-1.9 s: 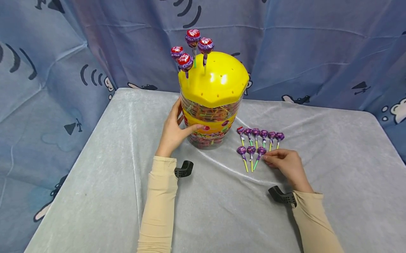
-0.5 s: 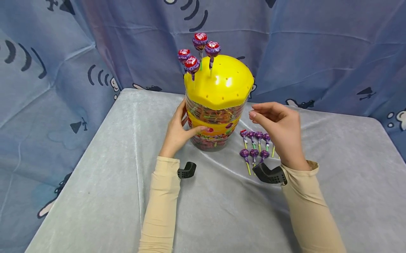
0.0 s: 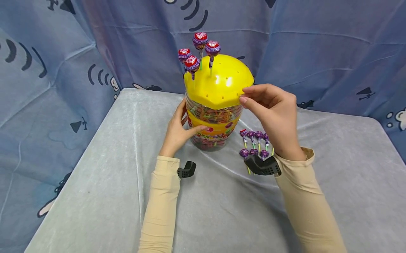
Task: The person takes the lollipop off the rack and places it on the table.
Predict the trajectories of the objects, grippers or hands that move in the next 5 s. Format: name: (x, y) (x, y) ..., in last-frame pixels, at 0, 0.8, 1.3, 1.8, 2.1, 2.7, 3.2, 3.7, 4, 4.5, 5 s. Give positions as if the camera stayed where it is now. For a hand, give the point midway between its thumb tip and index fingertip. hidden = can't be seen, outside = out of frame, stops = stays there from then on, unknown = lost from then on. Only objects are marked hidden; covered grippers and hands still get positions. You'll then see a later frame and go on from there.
purple lollipop with yellow stick: (213, 51) (212, 51) (213, 49) (219, 44) (222, 42) (235, 48) (243, 61) (246, 71) (251, 83) (281, 107) (289, 136)
right hand: (249, 95) (221, 64) (218, 63) (222, 59) (225, 58) (237, 66) (244, 77) (247, 87) (252, 99) (281, 119) (291, 145)

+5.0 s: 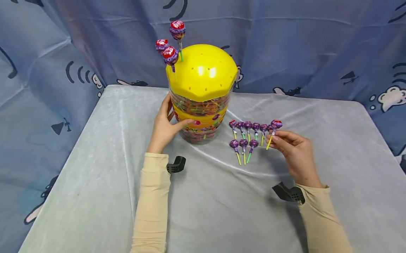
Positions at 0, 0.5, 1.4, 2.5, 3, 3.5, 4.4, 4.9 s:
purple lollipop with yellow stick: (275, 126) (270, 137) (263, 146) stops
right hand: (278, 134) (273, 146) (271, 154) (274, 119) (251, 105) (229, 93) (201, 53) (191, 44)

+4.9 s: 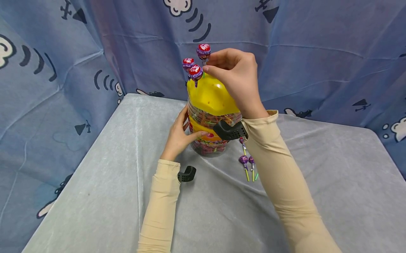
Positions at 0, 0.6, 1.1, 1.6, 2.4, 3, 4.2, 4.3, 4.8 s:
purple lollipop with green stick: (204, 53) (208, 50) (223, 49) (237, 69) (260, 95) (278, 120) (299, 140) (298, 141) (296, 145)
right hand: (213, 64) (213, 62) (222, 61) (238, 82) (260, 106) (278, 128) (301, 147) (301, 148) (298, 152)

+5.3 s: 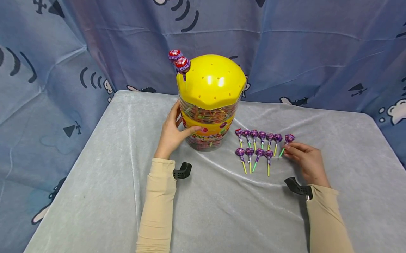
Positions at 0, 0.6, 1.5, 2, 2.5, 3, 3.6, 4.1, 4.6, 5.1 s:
right hand: (291, 145) (291, 147) (292, 147) (290, 140) (274, 124) (247, 112) (213, 79) (192, 68) stops

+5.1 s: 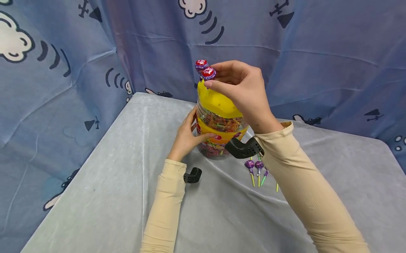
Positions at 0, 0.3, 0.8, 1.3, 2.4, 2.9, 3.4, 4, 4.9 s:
purple lollipop with yellow stick: (209, 74) (211, 70) (227, 61) (274, 93) (298, 151) (302, 167) (294, 170) (291, 170) (290, 171)
right hand: (216, 75) (216, 72) (235, 64) (281, 94) (306, 150) (312, 165) (302, 169) (298, 169) (303, 168)

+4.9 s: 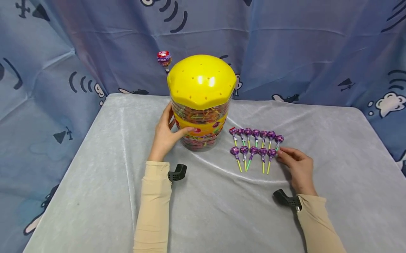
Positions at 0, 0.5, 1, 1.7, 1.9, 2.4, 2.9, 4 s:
purple lollipop with yellow stick: (164, 60) (164, 60) (164, 60) (164, 60) (164, 60) (164, 60) (165, 59) (186, 51)
right hand: (284, 149) (284, 137) (263, 111) (223, 74) (208, 66) (186, 57) (172, 59) (192, 49)

